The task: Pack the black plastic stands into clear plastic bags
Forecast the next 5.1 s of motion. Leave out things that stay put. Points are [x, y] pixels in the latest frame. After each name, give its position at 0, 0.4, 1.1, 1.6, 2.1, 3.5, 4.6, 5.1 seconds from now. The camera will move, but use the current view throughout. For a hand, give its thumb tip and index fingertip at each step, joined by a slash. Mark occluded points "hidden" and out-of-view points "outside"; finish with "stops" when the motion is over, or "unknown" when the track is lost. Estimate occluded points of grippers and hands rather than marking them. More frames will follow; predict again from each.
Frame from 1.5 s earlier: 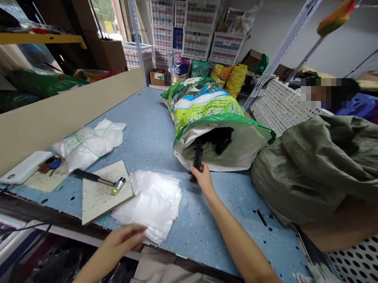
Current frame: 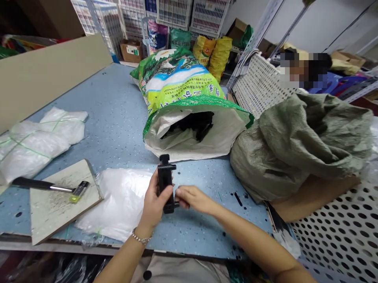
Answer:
black plastic stand: [166, 185] [191, 209] [215, 247] stops
black plastic stand: hidden hidden [177, 203] [169, 206] [197, 230] stops
black plastic stand: hidden hidden [182, 151] [182, 151] [176, 183] [176, 231] stops
left hand: [172, 187]/[166, 172] [191, 198]/[190, 188] [183, 183]/[184, 176] [177, 188]/[173, 181] unknown
right hand: [178, 184]/[179, 196] [198, 136]/[200, 131] [187, 170]/[187, 171] [177, 178]/[180, 179] [185, 174]/[180, 174] [180, 121]/[182, 117] [172, 187]/[171, 167] [183, 185]/[180, 186]

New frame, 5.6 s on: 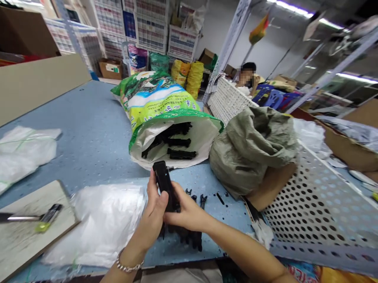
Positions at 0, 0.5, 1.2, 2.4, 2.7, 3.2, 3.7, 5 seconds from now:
black plastic stand: [164, 216] [166, 215] [174, 210] stops
black plastic stand: [182, 154] [182, 154] [161, 198] [167, 217] stops
black plastic stand: [179, 142] [179, 142] [179, 142] [177, 143] [175, 177] [157, 205] [150, 213] [122, 210]
left hand: [163, 192]/[153, 172] [167, 197]/[162, 181] [170, 187]/[169, 184] [164, 205]/[162, 192] [168, 187]/[168, 178] [165, 198]/[156, 186] [156, 198]/[151, 192] [107, 220]/[105, 226]
right hand: [161, 218]/[163, 182] [231, 136]/[233, 125] [177, 189]/[176, 194] [183, 147]/[184, 145] [183, 176]/[177, 189] [169, 185]/[170, 194] [193, 211]/[192, 210] [142, 216]/[136, 212]

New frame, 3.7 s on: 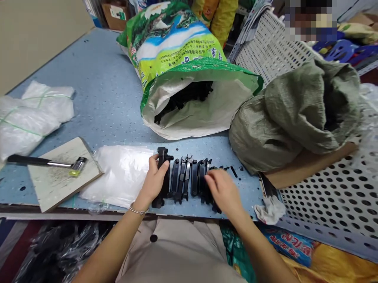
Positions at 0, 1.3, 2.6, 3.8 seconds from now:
black plastic stand: [162, 176] [126, 172] [132, 196] [121, 189]
clear plastic bag: hidden [122, 175] [123, 175] [111, 182]
left hand: [169, 163]/[164, 157] [123, 176]/[123, 180] [104, 186]/[114, 177] [112, 210]/[103, 189]
right hand: [205, 179]/[204, 177] [155, 177]/[149, 173] [156, 187]/[143, 204] [154, 178]/[132, 196]

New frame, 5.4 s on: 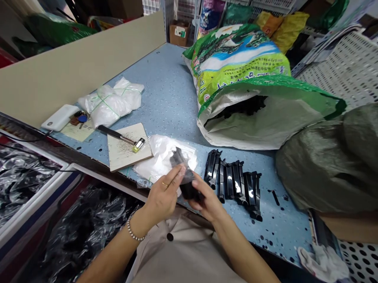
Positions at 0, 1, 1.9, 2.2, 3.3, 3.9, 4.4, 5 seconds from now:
black plastic stand: [225, 180] [225, 180] [225, 180] [225, 180] [225, 180] [225, 180] [224, 181] [212, 169]
black plastic stand: [212, 167] [213, 170] [196, 153] [185, 150] [191, 176] [111, 195] hidden hidden
clear plastic bag: hidden [171, 163] [171, 163] [168, 163] [176, 166] [111, 190] hidden hidden
left hand: [170, 186]/[183, 168] [101, 230]/[99, 235] [175, 162]/[167, 165] [171, 160]/[170, 164] [165, 183]/[175, 160] [98, 216]/[108, 212] [109, 197]/[107, 201] [174, 163]/[169, 167]
right hand: [194, 181]/[186, 176] [219, 156]/[208, 156] [197, 168]/[189, 164] [186, 162]/[182, 164] [197, 184]/[186, 187] [225, 171]/[220, 167] [230, 188]/[230, 176] [216, 180]/[212, 173]

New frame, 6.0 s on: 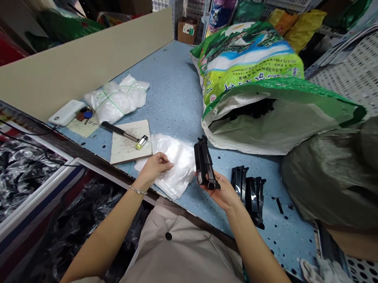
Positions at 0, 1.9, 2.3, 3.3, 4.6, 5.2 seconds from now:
black plastic stand: [239, 182] [224, 191] [218, 172] [203, 165] [184, 179] hidden
clear plastic bag: hidden [173, 163] [173, 163] [173, 163] [176, 164] [120, 207]
left hand: [175, 166]/[166, 162] [113, 189]/[110, 191] [185, 172]/[184, 173] [176, 167]/[167, 170] [165, 163]/[174, 153] [115, 211]/[123, 205]
right hand: [205, 176]/[201, 173] [235, 179]/[223, 175] [224, 181]/[219, 176] [200, 180]/[193, 177] [195, 193]/[190, 194] [225, 187]/[217, 176]

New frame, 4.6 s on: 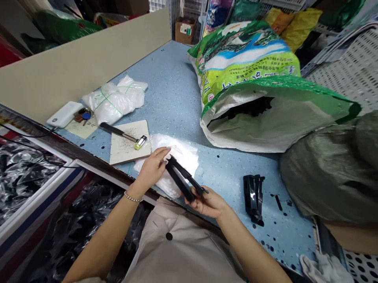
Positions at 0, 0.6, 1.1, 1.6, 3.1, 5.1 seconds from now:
black plastic stand: [254, 198] [254, 198] [235, 194] [217, 167] [189, 176] hidden
clear plastic bag: [175, 164] [121, 207] hidden hidden hidden hidden
left hand: [165, 162]/[173, 152] [116, 211]/[123, 204] [148, 184]/[143, 188] [179, 165]/[173, 167] [162, 167]/[169, 152] unknown
right hand: [195, 191]/[190, 193] [225, 185]/[216, 174] [245, 189]/[236, 184] [211, 179]/[202, 176] [194, 185]/[185, 191] unknown

